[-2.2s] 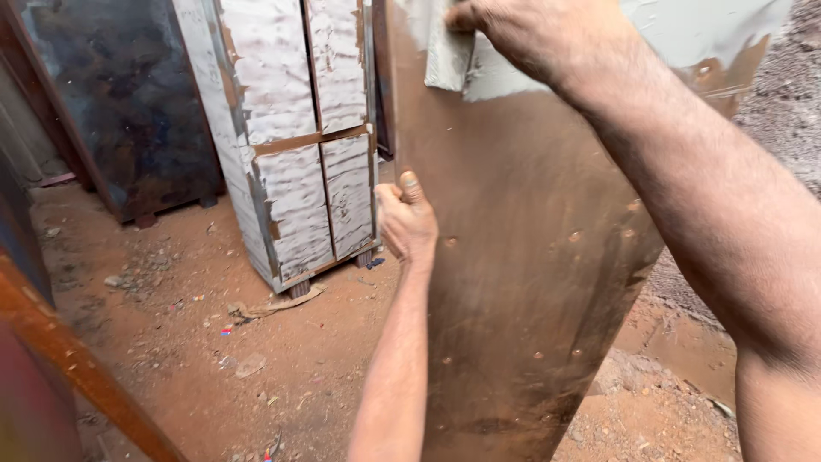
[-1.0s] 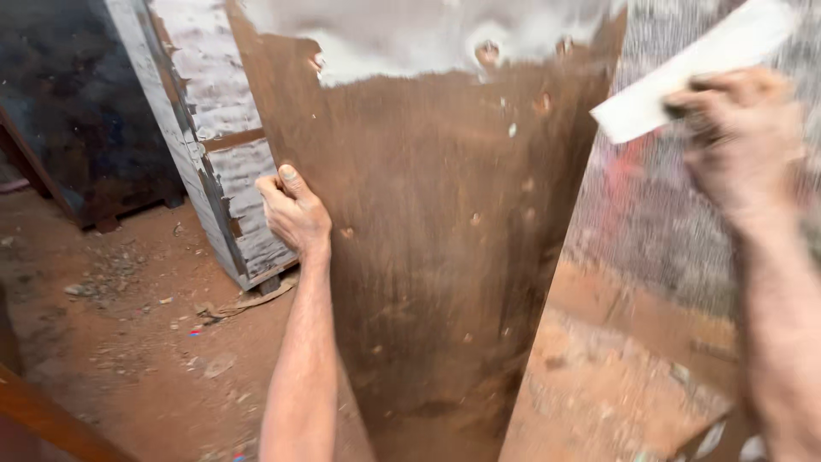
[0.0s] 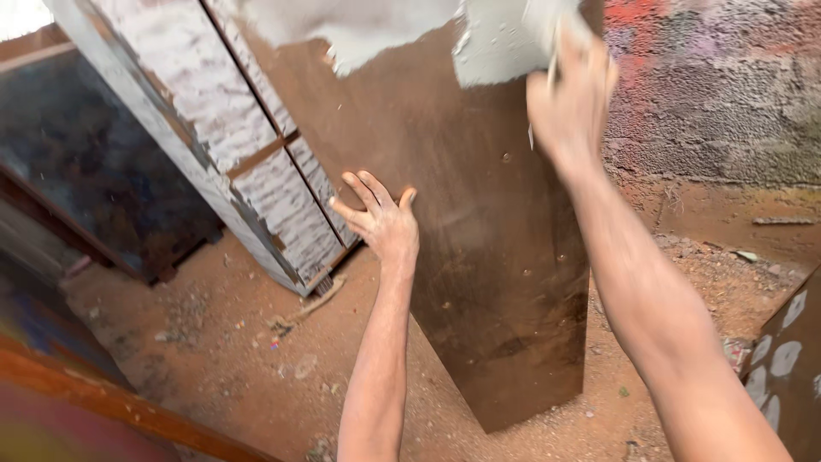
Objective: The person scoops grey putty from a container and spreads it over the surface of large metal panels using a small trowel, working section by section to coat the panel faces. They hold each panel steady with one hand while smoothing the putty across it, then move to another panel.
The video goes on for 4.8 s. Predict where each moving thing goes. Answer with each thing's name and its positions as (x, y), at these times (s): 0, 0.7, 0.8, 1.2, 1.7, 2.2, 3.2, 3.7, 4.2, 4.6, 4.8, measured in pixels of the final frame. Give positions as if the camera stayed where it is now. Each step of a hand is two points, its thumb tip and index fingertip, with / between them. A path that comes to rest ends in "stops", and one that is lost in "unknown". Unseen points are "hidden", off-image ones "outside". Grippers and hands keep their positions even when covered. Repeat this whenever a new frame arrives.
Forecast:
wide putty trowel with wooden handle: (549, 38) outside outside (460, 40) (356, 104) (224, 143) (358, 98) (423, 68) (480, 42) (521, 24) outside
left hand: (413, 193)/(357, 175) (404, 204)/(327, 205) (405, 205)/(329, 205) (407, 203)/(331, 206) (395, 219)/(367, 221) (375, 224)/(349, 207) (335, 192)/(352, 195) (338, 193)/(361, 200) (334, 198)/(356, 204) (326, 205)/(351, 214) (321, 211)/(349, 215)
right hand: (539, 83)/(548, 42) outside outside (453, 27)/(472, 12) (296, 110)/(331, 63) (223, 155)/(245, 90) (433, 86)/(396, 103) unknown

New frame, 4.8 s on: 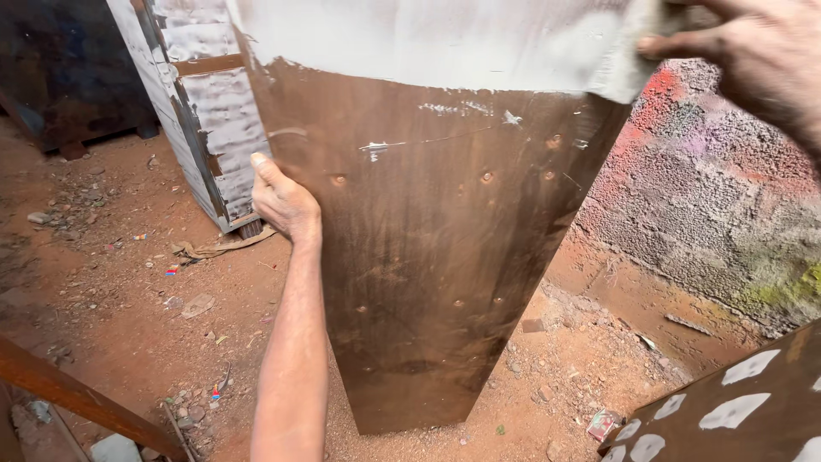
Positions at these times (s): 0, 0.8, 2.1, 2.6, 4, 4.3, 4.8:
wide putty trowel with wooden handle: (635, 38) (535, 157) (531, 143) (347, 148) (582, 131) (515, 137) (297, 126)
left hand: (254, 157)/(289, 174) (275, 155)/(281, 170) (301, 212)/(295, 211) (307, 240)/(302, 211) (307, 237)/(291, 227) (315, 239)/(302, 226) (318, 242)/(310, 226)
right hand: (700, 40)/(655, 48) (526, 207)/(507, 179) (514, 145)/(543, 128) (288, 152)/(339, 112) (571, 126)/(579, 125) (503, 134)/(515, 127) (271, 134)/(303, 108)

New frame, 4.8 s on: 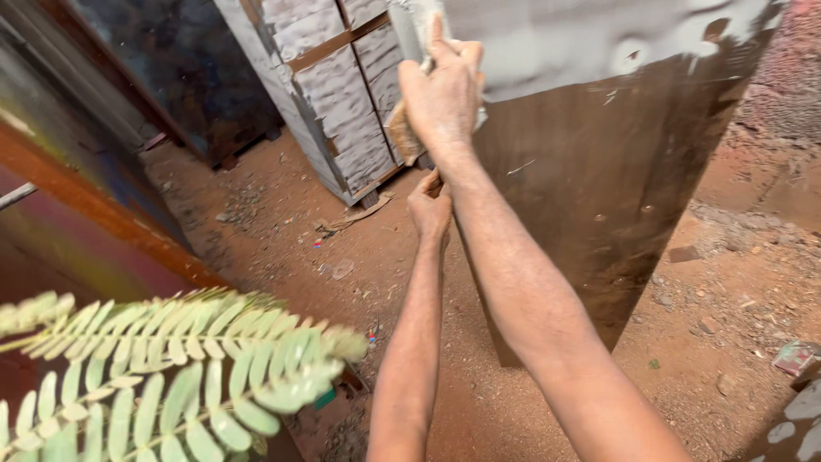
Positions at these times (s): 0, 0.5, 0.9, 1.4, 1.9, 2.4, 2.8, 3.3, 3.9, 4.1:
wide putty trowel with wooden handle: (430, 58) (571, 149) (659, 74) (706, 83) (723, 71) (540, 128) (440, 141) (516, 188) (753, 62) (717, 53)
left hand: (454, 176)/(443, 164) (449, 180)/(432, 166) (444, 183)/(435, 172) (441, 191)/(429, 186) (440, 197)/(433, 193) (445, 224)/(436, 198) (450, 231)/(446, 207) (438, 260)/(432, 233) (444, 196)/(432, 184) (446, 197)/(433, 184)
right hand: (410, 71)/(432, 40) (546, 185)/(564, 134) (632, 131)/(624, 91) (658, 133)/(698, 98) (683, 91)/(741, 40) (496, 153)/(535, 104) (388, 153)/(431, 120) (533, 192)/(509, 177) (717, 76)/(763, 31) (684, 72)/(716, 29)

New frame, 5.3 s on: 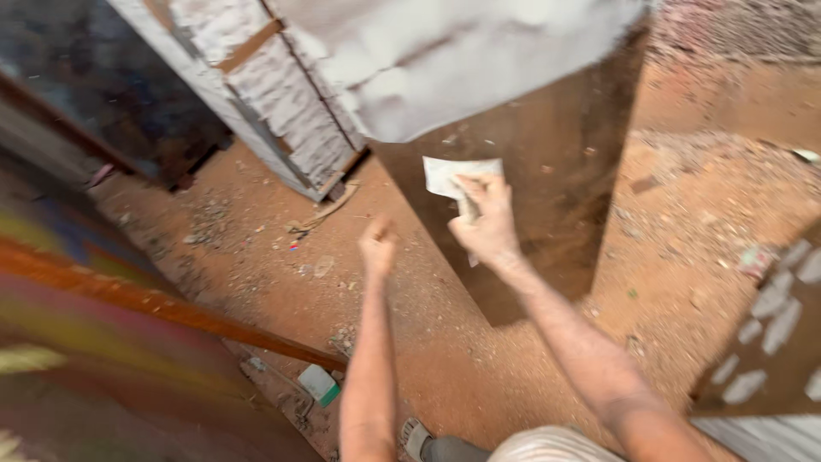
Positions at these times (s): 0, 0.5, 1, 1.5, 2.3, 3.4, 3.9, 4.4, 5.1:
wide putty trowel with wooden handle: (463, 186) (571, 93) (618, 95) (616, 70) (444, 160) (616, 108) (494, 118) (358, 174) (566, 163)
left hand: (396, 230)/(392, 209) (331, 121)/(338, 116) (303, 97)/(314, 100) (303, 91)/(310, 96) (276, 92)/(309, 105) (282, 94)/(296, 105) (279, 93)/(300, 107) (279, 105)/(312, 102) (301, 144)/(288, 149)
right hand: (458, 215)/(451, 174) (554, 134)/(548, 96) (588, 131)/(620, 92) (593, 95)/(635, 51) (406, 182)/(443, 148) (585, 128)/(619, 95) (484, 150)/(504, 125) (357, 219)/(368, 185) (562, 198)/(550, 170)

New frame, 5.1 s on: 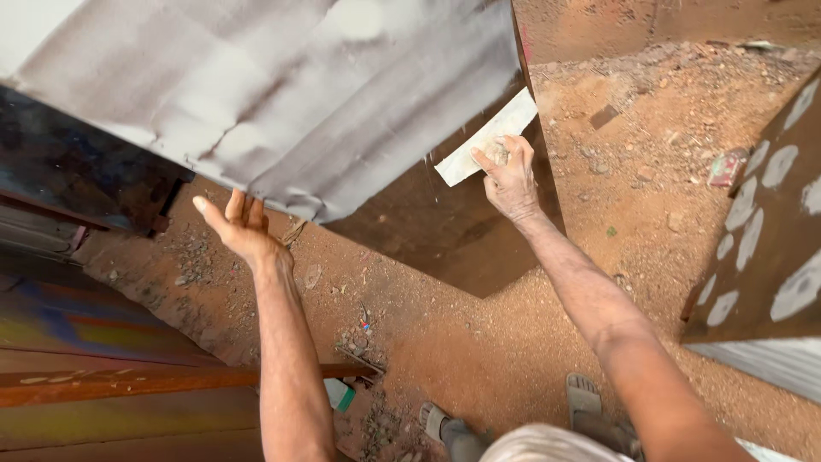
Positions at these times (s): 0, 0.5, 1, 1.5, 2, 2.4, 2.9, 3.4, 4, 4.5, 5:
wide putty trowel with wooden handle: (488, 140) (493, 159) (505, 125) (529, 116) (429, 194) (372, 236) (413, 263) (559, 132) (413, 204) (357, 284) (524, 183)
left hand: (198, 205)/(199, 202) (202, 231)/(229, 212) (303, 255)/(324, 238) (321, 254)/(342, 240) (307, 254)/(346, 241) (241, 259)/(298, 229) (249, 254)/(295, 214) (247, 248)/(288, 211) (244, 234)/(292, 214) (252, 243)/(300, 219) (300, 280)/(323, 246)
right hand: (495, 175)/(471, 152) (487, 189)/(471, 162) (502, 168)/(514, 126) (514, 140)/(535, 98) (411, 223)/(430, 184) (343, 260)/(364, 229) (402, 275)/(414, 249) (545, 143)/(557, 117) (409, 233)/(415, 195) (370, 305)/(359, 273) (518, 207)/(500, 197)

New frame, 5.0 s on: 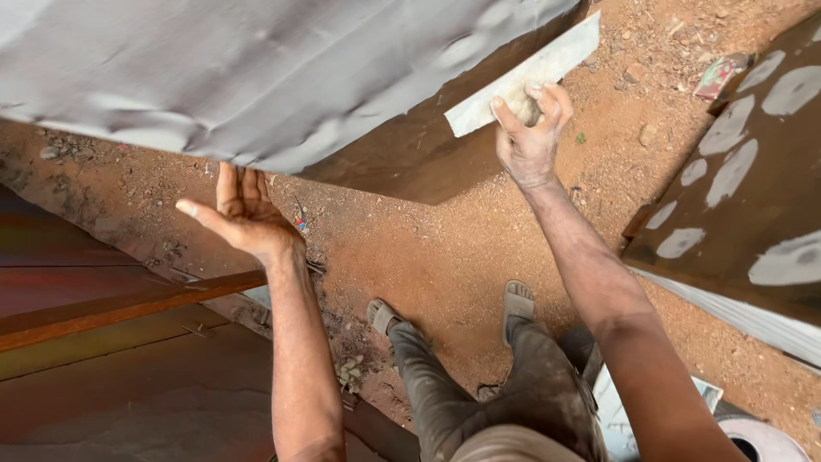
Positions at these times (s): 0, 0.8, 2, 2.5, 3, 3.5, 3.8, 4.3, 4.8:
wide putty trowel with wooden handle: (523, 81) (515, 75) (343, 180) (412, 208) (568, 68) (380, 149) (309, 204) (484, 241) (497, 94)
left hand: (184, 216)/(221, 155) (135, 217)/(192, 154) (127, 204)/(215, 179) (150, 214)/(223, 184) (150, 207)/(222, 169) (145, 192)/(226, 177) (123, 181)/(219, 170) (299, 214)/(308, 190) (370, 188)/(357, 179)
right hand: (507, 114)/(489, 100) (502, 120)/(529, 67) (306, 203)/(339, 168) (391, 211)/(418, 186) (554, 83)/(582, 40) (366, 189)/(378, 144) (299, 239)/(305, 198) (477, 263)/(481, 229) (487, 130)/(477, 119)

